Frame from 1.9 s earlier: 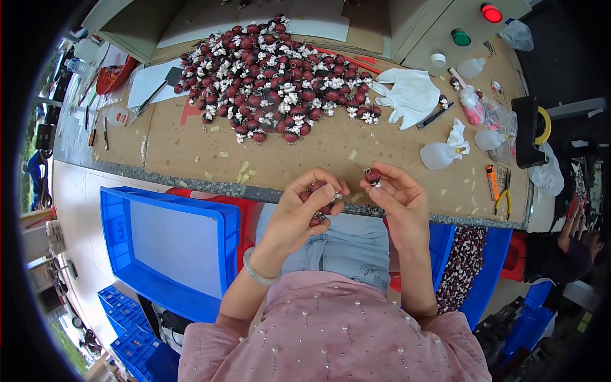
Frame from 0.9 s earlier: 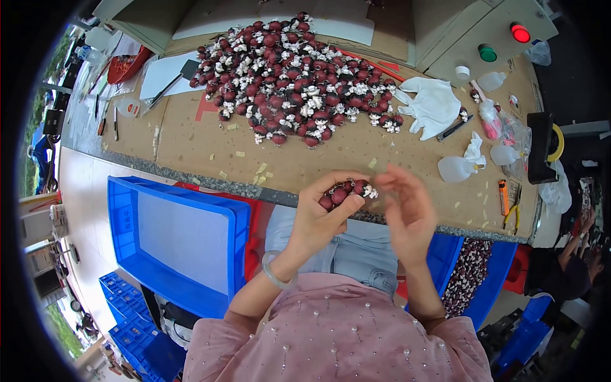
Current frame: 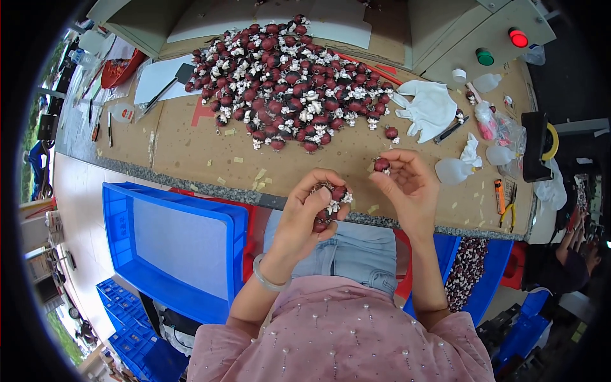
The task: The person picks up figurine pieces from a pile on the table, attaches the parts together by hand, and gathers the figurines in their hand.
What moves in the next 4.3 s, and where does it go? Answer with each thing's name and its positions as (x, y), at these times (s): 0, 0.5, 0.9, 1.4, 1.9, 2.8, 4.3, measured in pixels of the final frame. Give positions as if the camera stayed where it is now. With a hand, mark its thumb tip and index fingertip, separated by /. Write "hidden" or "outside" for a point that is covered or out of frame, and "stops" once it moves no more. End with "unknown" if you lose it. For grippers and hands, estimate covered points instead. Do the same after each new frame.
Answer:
maroon and white figurine: (382, 166) (379, 183) (371, 185) (349, 189) hidden hidden hidden
maroon and white figurine: (391, 134) (391, 134) (391, 134) (391, 134) (388, 170) (382, 188) hidden
maroon and white figurine: hidden hidden hidden hidden (373, 119) (373, 119) (389, 175)
left hand: (329, 188)/(339, 180) (347, 192)/(352, 189) (357, 195)/(360, 187) (348, 199)/(349, 182) (326, 186)/(341, 174) (345, 195)/(346, 197) (327, 189)/(336, 177)
right hand: (377, 176)/(385, 156) (379, 194)/(381, 174) (377, 196)/(382, 175) (392, 152)/(395, 135) (380, 182)/(390, 156) (375, 200)/(394, 167) (382, 181)/(390, 164)

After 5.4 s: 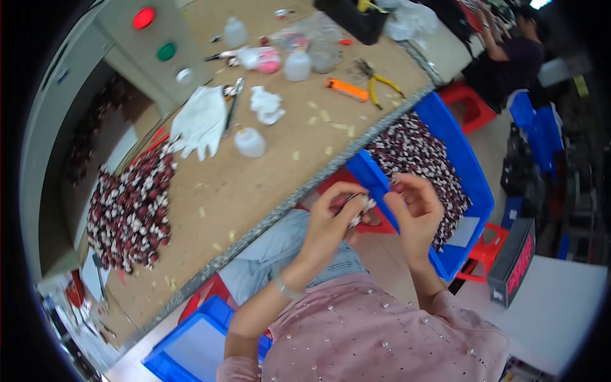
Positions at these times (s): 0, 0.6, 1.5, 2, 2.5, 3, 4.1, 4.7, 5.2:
maroon and white figurine: hidden hidden (181, 174) (208, 239) (215, 249) (210, 244) (193, 249) hidden hidden
maroon and white figurine: hidden hidden hidden hidden hidden hidden (158, 214) (175, 224) (195, 252)
left hand: (364, 200)/(364, 194) (296, 221)/(303, 198) (184, 240)/(184, 223) (211, 247)/(197, 231) (216, 253)/(194, 238) (210, 248)/(193, 231) (200, 254)/(180, 240) (177, 268)/(172, 256) (204, 256)/(193, 245)
right hand: (385, 198)/(395, 177) outside (187, 178)/(177, 163) (219, 237)/(214, 223) (224, 244)/(219, 240) (220, 248)/(219, 244) (212, 226)/(203, 218) (187, 226)/(181, 212) (134, 242)/(139, 245)

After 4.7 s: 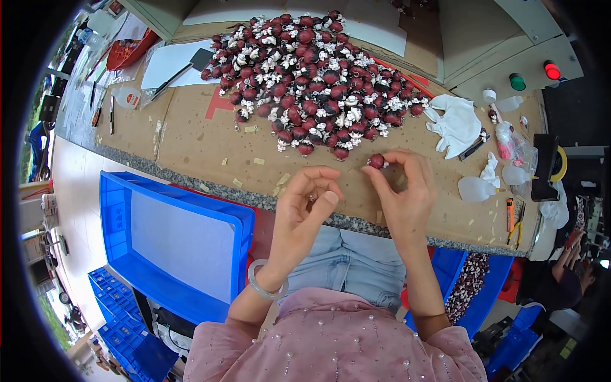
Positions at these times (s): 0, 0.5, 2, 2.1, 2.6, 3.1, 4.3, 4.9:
bunch of maroon and white figurines: hidden (357, 203) (305, 220) (336, 227) (325, 232) (327, 232) hidden (354, 218)
maroon and white figurine: (377, 161) (366, 203) (310, 223) (344, 232) (356, 225) (356, 221) hidden hidden
maroon and white figurine: hidden hidden hidden hidden hidden hidden (399, 173) (376, 202)
left hand: (333, 194)/(338, 178) (358, 209)/(359, 189) (300, 224)/(301, 200) (338, 231)/(337, 204) (351, 227)/(356, 208) (355, 226)/(355, 204) (364, 188)/(369, 179) (378, 209)/(377, 193)
right hand: (374, 172)/(389, 159) (492, 207)/(443, 185) (484, 218)/(422, 210) (470, 225)/(410, 214) (371, 234)/(377, 218) (370, 229)/(375, 221) (411, 178)/(409, 159) (396, 197)/(389, 188)

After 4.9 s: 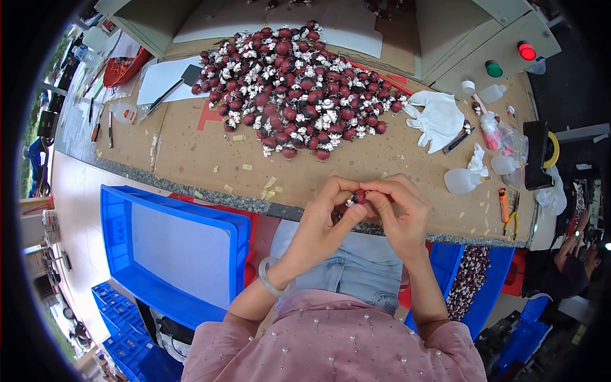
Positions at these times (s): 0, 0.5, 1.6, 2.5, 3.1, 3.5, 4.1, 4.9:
bunch of maroon and white figurines: (338, 214) (339, 199) (339, 204) (296, 197) (304, 207) (308, 208) (306, 211) (318, 193)
maroon and white figurine: (358, 198) (344, 188) hidden hidden hidden hidden hidden hidden
maroon and white figurine: (380, 128) (381, 131) (359, 197) (291, 190) hidden hidden hidden hidden
maroon and white figurine: hidden hidden hidden (326, 150) (367, 183) (358, 194) (350, 196) (325, 191)
left hand: (361, 204)/(359, 189) (333, 182)/(359, 182) (351, 193)/(365, 199) (291, 187)/(312, 177) (293, 186)/(316, 190) (332, 199)/(336, 196) (332, 202)/(335, 193) (317, 195)/(331, 179)
right hand: (378, 192)/(369, 183) (378, 139)/(389, 122) (372, 197)/(360, 184) (342, 154)/(328, 138) (363, 193)/(371, 174) (366, 199)/(359, 187) (359, 203)/(357, 192) (356, 161)/(366, 151)

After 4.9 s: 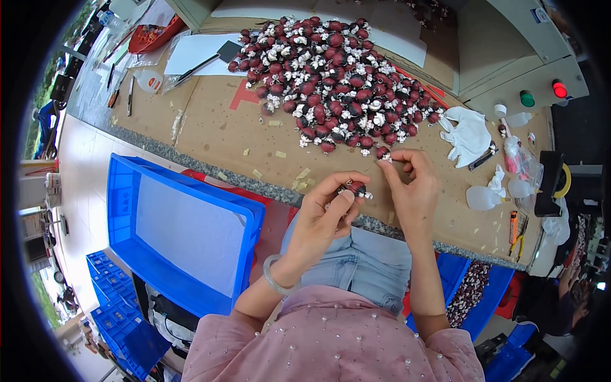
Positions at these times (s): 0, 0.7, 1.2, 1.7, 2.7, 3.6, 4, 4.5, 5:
bunch of maroon and white figurines: (351, 192) (357, 204) (344, 195) (340, 195) (344, 202) (352, 212) (352, 210) (343, 206) (349, 216)
maroon and white figurine: (383, 154) (392, 195) (360, 192) (355, 189) hidden hidden hidden hidden hidden
maroon and white figurine: (367, 143) (367, 143) (367, 143) (392, 164) (364, 198) hidden hidden hidden hidden
maroon and white figurine: hidden hidden hidden hidden hidden (405, 192) (405, 197) (403, 196) (375, 213)
left hand: (351, 193)/(365, 179) (372, 203)/(377, 199) (357, 196)/(362, 182) (349, 193)/(362, 183) (368, 209)/(364, 190) (351, 194)/(362, 191) (361, 206)/(363, 199) (362, 208)/(362, 195) (374, 226)/(377, 201)
right hand: (388, 165)/(399, 156) (396, 208)/(403, 199) (390, 178)/(393, 168) (394, 174)/(399, 170) (392, 144)/(404, 133) (405, 203)/(415, 181) (401, 207)/(411, 186) (397, 207)/(407, 182) (377, 215)/(376, 205)

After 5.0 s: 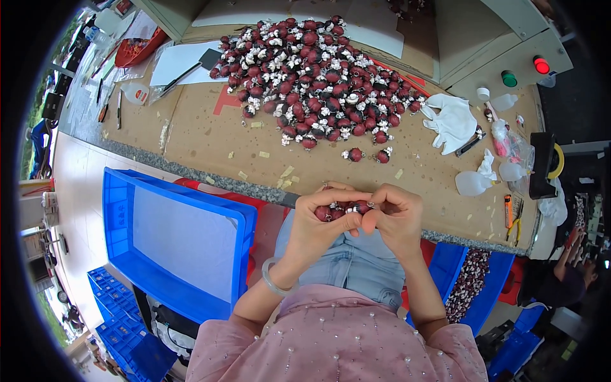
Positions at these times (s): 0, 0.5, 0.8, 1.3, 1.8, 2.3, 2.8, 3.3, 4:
bunch of maroon and white figurines: (336, 210) (308, 204) (326, 211) (343, 212) (328, 202) (433, 274) hidden hidden hidden
maroon and white figurine: (354, 155) (361, 165) (381, 192) (366, 211) (347, 196) hidden hidden hidden hidden
maroon and white figurine: (383, 156) (383, 156) (383, 156) (383, 156) (399, 154) (481, 274) (480, 288) (470, 267) hidden
maroon and white figurine: hidden hidden (382, 136) (382, 136) (381, 148) stops
left hand: (362, 219)/(363, 194) (291, 186)/(312, 190) (329, 193)/(336, 203) (367, 220)/(368, 194) (351, 209)/(351, 189) (439, 288)/(450, 276) (465, 272)/(473, 262) (383, 167)/(432, 132) (272, 145)/(308, 118)
right hand: (365, 208)/(363, 198) (364, 177)/(369, 157) (384, 203)/(385, 188) (379, 212)/(376, 202) (384, 162)/(399, 143) (467, 283)/(491, 265) (472, 291)/(491, 280) (467, 271)/(470, 261) (500, 287)/(502, 280)

